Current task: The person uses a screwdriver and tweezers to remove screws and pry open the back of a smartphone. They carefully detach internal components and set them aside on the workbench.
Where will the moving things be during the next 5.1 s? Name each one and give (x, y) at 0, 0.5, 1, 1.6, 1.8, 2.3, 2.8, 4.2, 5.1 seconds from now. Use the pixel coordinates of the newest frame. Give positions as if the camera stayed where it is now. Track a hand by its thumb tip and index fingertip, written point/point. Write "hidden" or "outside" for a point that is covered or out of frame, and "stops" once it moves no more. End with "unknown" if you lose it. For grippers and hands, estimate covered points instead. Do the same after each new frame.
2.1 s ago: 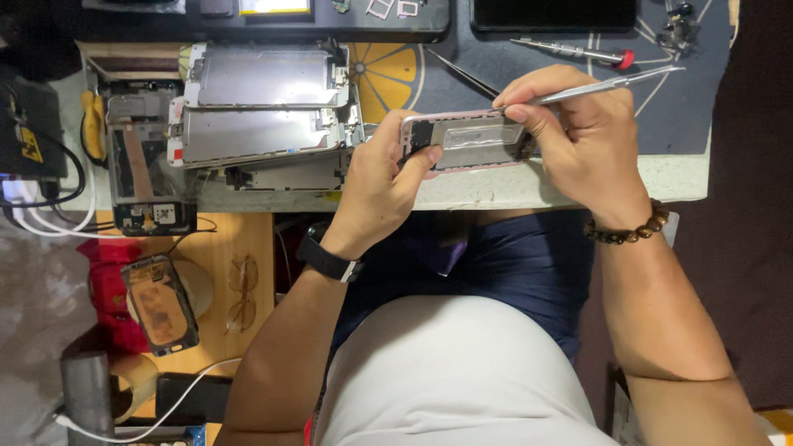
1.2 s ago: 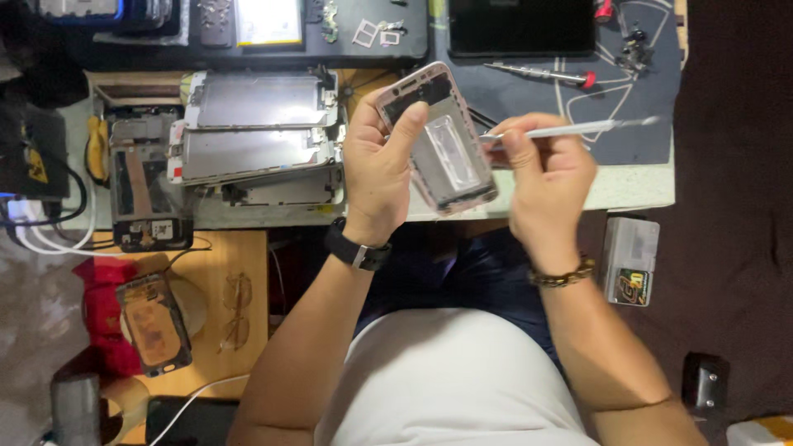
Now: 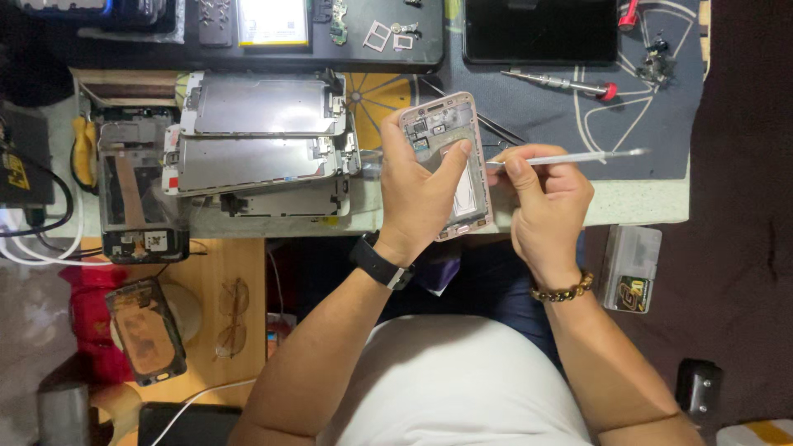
pink smartphone frame: (446, 167) (444, 170) (444, 168) (443, 167) (442, 166) (444, 165) (451, 161) (478, 190) (466, 193)
silver metal pry tool: (567, 157) (565, 160) (567, 156) (566, 164) (558, 182) (565, 157) (550, 191) (624, 104) (606, 140)
left hand: (465, 144)/(424, 112) (463, 144)/(424, 112) (462, 145)/(427, 112) (461, 145)/(423, 111) (461, 144)/(421, 110) (465, 141)/(424, 108) (460, 132)/(414, 96) (518, 189)/(487, 98) (508, 187)/(462, 101)
right hand: (512, 158)/(512, 154) (512, 159)/(510, 157) (513, 159)/(511, 156) (507, 159)/(509, 158) (498, 165)/(503, 165) (500, 158)/(503, 157) (506, 172)/(510, 169) (555, 120)/(562, 114) (550, 139)/(549, 142)

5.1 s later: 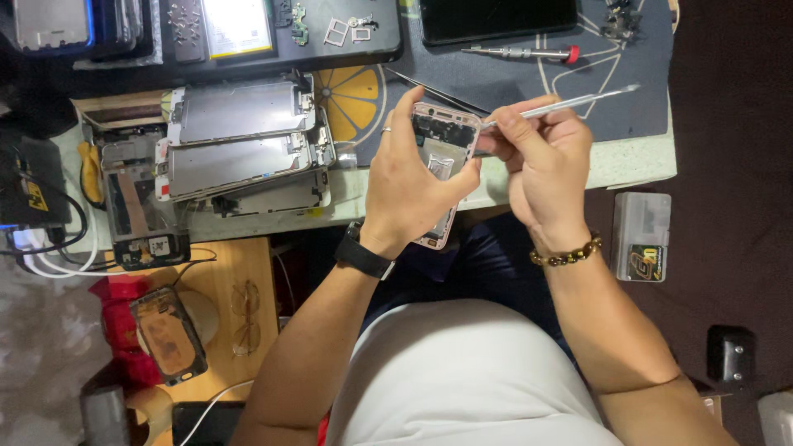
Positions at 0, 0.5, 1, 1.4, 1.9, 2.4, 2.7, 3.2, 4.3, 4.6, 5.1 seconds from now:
pink smartphone frame: (432, 175) (432, 170) (437, 178) (433, 174) (424, 160) (422, 168) (423, 169) (423, 159) (422, 146) (396, 149) (390, 149)
silver metal pry tool: (561, 105) (557, 101) (556, 105) (556, 89) (565, 113) (545, 94) (546, 101) (563, 91) (559, 139) (511, 180) (497, 185)
left hand: (473, 164)/(416, 86) (474, 165)/(416, 86) (475, 171)/(418, 92) (473, 176)/(435, 90) (459, 176)/(428, 95) (455, 193)/(434, 122) (458, 195)/(441, 125) (446, 190)/(467, 122) (432, 210)/(410, 147) (444, 223)/(392, 166) (436, 212)/(387, 166)
right hand: (506, 112)/(507, 115) (502, 115)/(507, 113) (497, 115)/(501, 115) (497, 112)/(500, 104) (499, 121)/(507, 119) (494, 121)/(497, 119) (492, 127)/(499, 123) (507, 114)/(512, 111) (493, 157)/(499, 154) (455, 191)/(456, 189) (448, 198)/(449, 194)

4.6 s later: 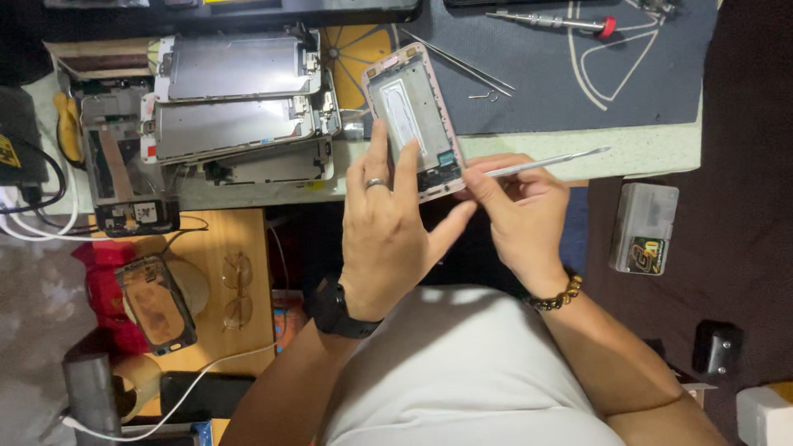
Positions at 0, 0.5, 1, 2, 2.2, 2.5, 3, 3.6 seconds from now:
silver metal pry tool: (537, 164) (520, 168) (533, 160) (496, 229) (495, 227) (495, 219) (481, 227) (489, 95)
left hand: (461, 208)/(410, 141) (453, 195)/(403, 141) (443, 201)/(406, 146) (428, 210)/(408, 151) (429, 209)/(407, 148) (427, 206)/(409, 147) stops
right hand: (473, 172)/(474, 169) (465, 179)/(465, 175) (473, 169)/(471, 164) (468, 216)/(468, 205) (469, 212)/(467, 203) (468, 213)/(466, 202) (489, 212)/(459, 205) (480, 98)/(485, 92)

